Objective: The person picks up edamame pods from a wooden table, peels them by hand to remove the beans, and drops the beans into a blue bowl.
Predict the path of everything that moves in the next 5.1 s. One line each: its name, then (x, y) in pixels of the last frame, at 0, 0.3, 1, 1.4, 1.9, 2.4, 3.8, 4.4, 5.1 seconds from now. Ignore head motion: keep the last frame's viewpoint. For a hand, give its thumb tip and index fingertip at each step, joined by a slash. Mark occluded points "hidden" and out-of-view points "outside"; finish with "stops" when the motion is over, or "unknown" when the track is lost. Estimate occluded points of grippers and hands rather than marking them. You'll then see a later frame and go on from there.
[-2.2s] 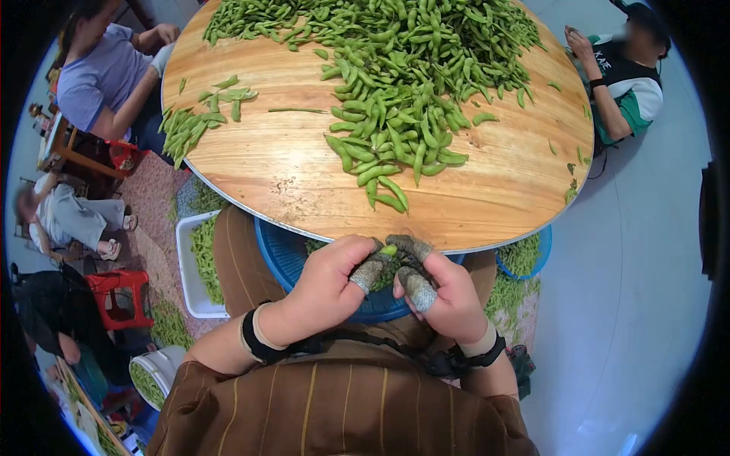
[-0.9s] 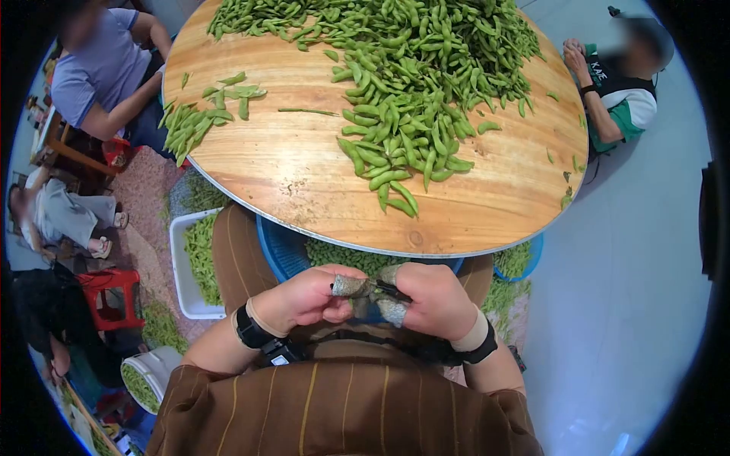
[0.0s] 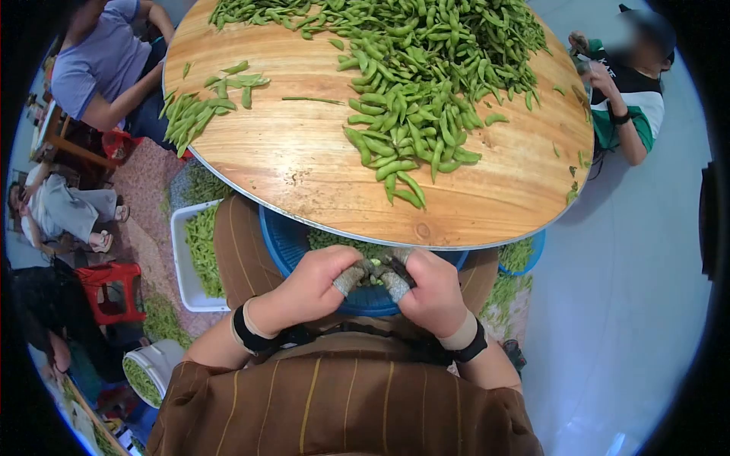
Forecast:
green edamame pod: (375, 266) (389, 282) (234, 243) hidden hidden hidden hidden hidden hidden
long curved edamame pod: (414, 187) (414, 187) (424, 187) (420, 220) (404, 243) (397, 249) (392, 269) (378, 279) (386, 302)
left hand: (362, 275)/(365, 270) (369, 301)/(377, 288) (229, 245)/(217, 230) (408, 256)/(422, 231) (400, 268)/(400, 251) (385, 276)/(392, 260) (378, 283)/(375, 274) (361, 293)/(369, 295) (364, 299)/(370, 303)
right hand: (389, 277)/(392, 265) (399, 296)/(398, 282) (437, 209)/(448, 211) (433, 254)/(420, 254) (432, 281)/(431, 260) (418, 285)/(400, 246) (413, 277)/(390, 267) (402, 292)/(405, 272) (388, 290)/(385, 290)

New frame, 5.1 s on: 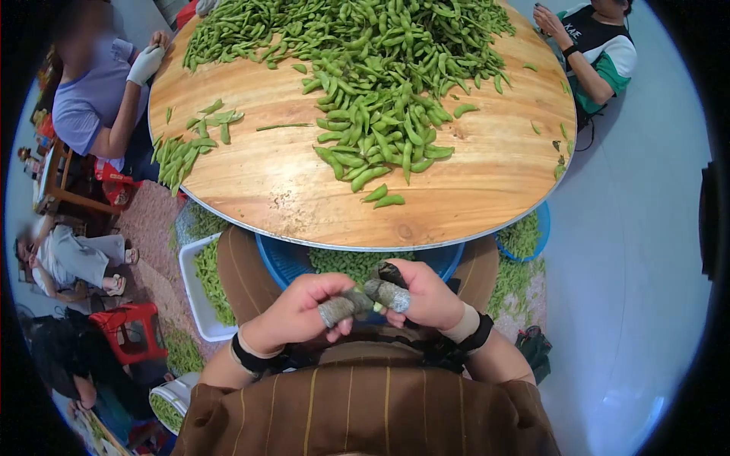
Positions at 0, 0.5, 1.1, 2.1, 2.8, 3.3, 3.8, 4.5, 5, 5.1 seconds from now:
green edamame pod: (390, 201) (382, 202) (379, 243) (381, 258) (384, 277) (361, 287) (345, 284) (253, 265) hidden hidden
short edamame pod: (376, 194) (376, 194) (376, 194) (376, 194) (376, 194) (376, 194) (376, 194) (376, 194) (371, 244) (371, 244)
left hand: (351, 304)/(357, 308) (219, 271)/(209, 265) (360, 265)/(369, 258) (368, 276)/(374, 277) (355, 289)/(371, 283) (340, 298)/(348, 283) (321, 294)/(331, 280) (242, 274)/(242, 259) (322, 264)/(321, 235) (359, 272)/(358, 254)
right hand: (373, 293)/(371, 294) (409, 219)/(408, 204) (399, 281)/(391, 244) (398, 271)/(377, 260) (387, 290)/(394, 269) (372, 297)/(378, 281) (369, 298)/(370, 282) (384, 271)/(374, 254) (380, 253)/(386, 236) (386, 281)/(394, 262)

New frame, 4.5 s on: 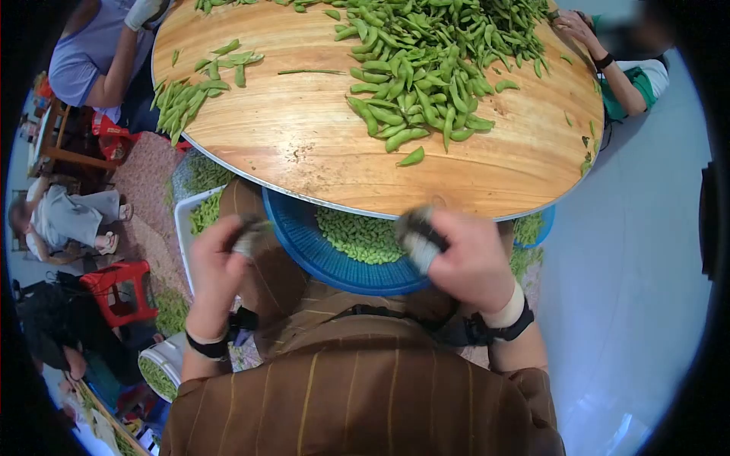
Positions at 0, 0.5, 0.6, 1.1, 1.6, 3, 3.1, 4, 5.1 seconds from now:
short edamame pod: (412, 157) (406, 214) (406, 213) (401, 211) (400, 218) hidden hidden hidden hidden
slender edamame pod: (447, 128) (447, 128) (447, 128) (447, 128) (447, 128) (443, 131) (440, 147) (417, 210) (407, 243)
left hand: (247, 236)/(249, 219) (352, 232)/(354, 197) (392, 245)/(393, 223) (391, 233)/(401, 231) (394, 240)/(397, 231) (220, 233)/(205, 215) (290, 232)/(292, 210) (411, 237)/(417, 236) (395, 264)/(401, 271)
right hand: (419, 246)/(411, 225) (419, 226)/(427, 206) (423, 258)/(435, 237) (424, 250)/(409, 209) (429, 253)/(406, 223) (456, 162)/(468, 146) (459, 181)/(467, 165) (436, 249)/(422, 208) (420, 264)/(410, 236)

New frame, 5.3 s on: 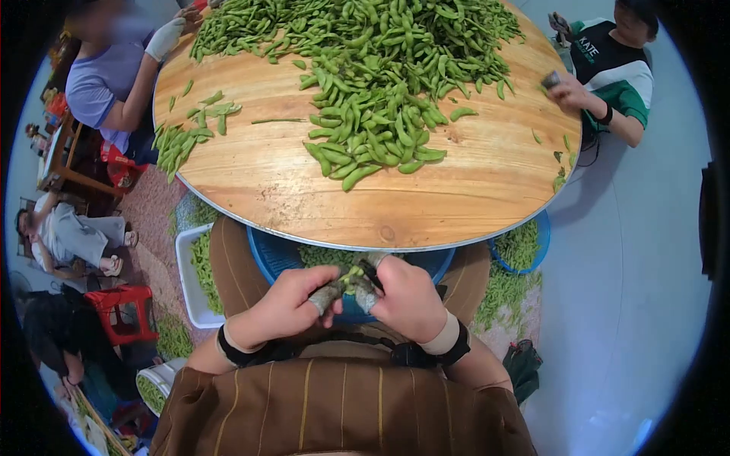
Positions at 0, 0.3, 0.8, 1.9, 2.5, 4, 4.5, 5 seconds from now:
small edamame pod: (411, 168) (411, 168) (408, 166) (363, 250) (366, 269) hidden hidden hidden
plump edamame pod: (430, 155) (430, 155) (430, 155) (430, 155) (430, 155) (386, 212) (330, 209) (363, 249)
left hand: (327, 296)/(344, 293) (322, 296)/(339, 290) (198, 286)/(198, 265) (350, 265)/(358, 262) (340, 262)/(355, 273) (299, 258)/(304, 243) (327, 236)/(342, 219) (345, 265)/(352, 260)
right hand: (364, 287)/(371, 264) (357, 295)/(367, 271) (395, 198)/(412, 179) (379, 279)/(363, 242) (366, 281)/(363, 257) (402, 227)/(404, 217) (367, 252)/(367, 219) (377, 271)/(359, 247)

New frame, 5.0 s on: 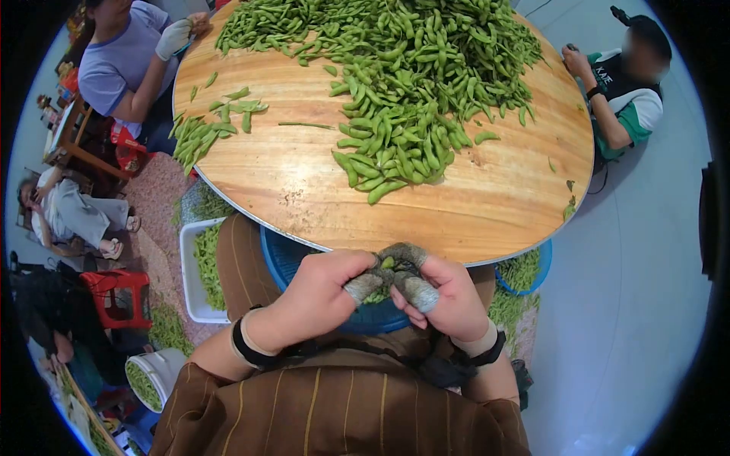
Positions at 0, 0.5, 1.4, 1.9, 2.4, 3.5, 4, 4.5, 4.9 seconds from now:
plump edamame pod: (387, 263) (381, 282) (364, 290) (365, 299) (351, 298) hidden hidden hidden hidden
green edamame pod: hidden hidden hidden hidden hidden (365, 281) (375, 289) (359, 267) (377, 284)
left hand: (370, 278)/(376, 274) (363, 302)/(367, 279) (350, 306)/(358, 309) (351, 310)/(362, 311) (342, 276)/(356, 287) (351, 301)/(358, 288) (365, 309)/(366, 305) (349, 269)/(363, 276) (367, 291)/(371, 292)
right hand: (401, 287)/(384, 262) (397, 298)/(381, 284) (394, 304)/(399, 287) (383, 304)/(384, 290) (377, 296)/(370, 296) (379, 308)/(373, 294) (391, 302)/(377, 294) (396, 303)/(380, 293) (387, 296)/(385, 285)

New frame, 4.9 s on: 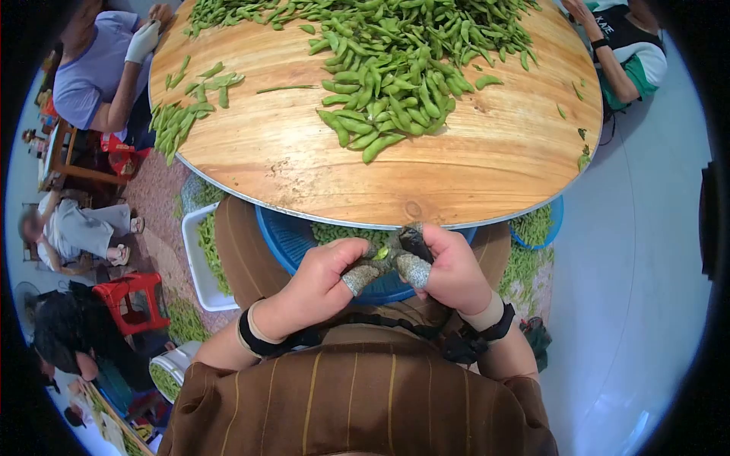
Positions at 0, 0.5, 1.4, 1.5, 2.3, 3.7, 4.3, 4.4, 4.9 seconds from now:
green edamame pod: (382, 253) (380, 267) (355, 265) (287, 243) hidden hidden hidden hidden hidden
long edamame pod: (381, 145) (381, 145) (381, 145) (381, 145) (402, 245) (385, 242) (382, 266) (372, 261) (376, 272)
left hand: (371, 262)/(376, 263) (366, 259)/(375, 262) (333, 264)/(345, 243) (268, 250)/(273, 231) (355, 248)/(372, 218) (365, 257)/(366, 248) (362, 288)/(381, 279) (353, 286)/(368, 277) (357, 278)/(361, 285)
right hand: (394, 265)/(391, 253) (388, 278)/(395, 257) (374, 284)/(375, 269) (375, 264)/(376, 246) (403, 255)/(394, 229) (398, 264)/(377, 242) (403, 272)/(408, 255) (411, 271)/(414, 255) (386, 286)/(383, 268)

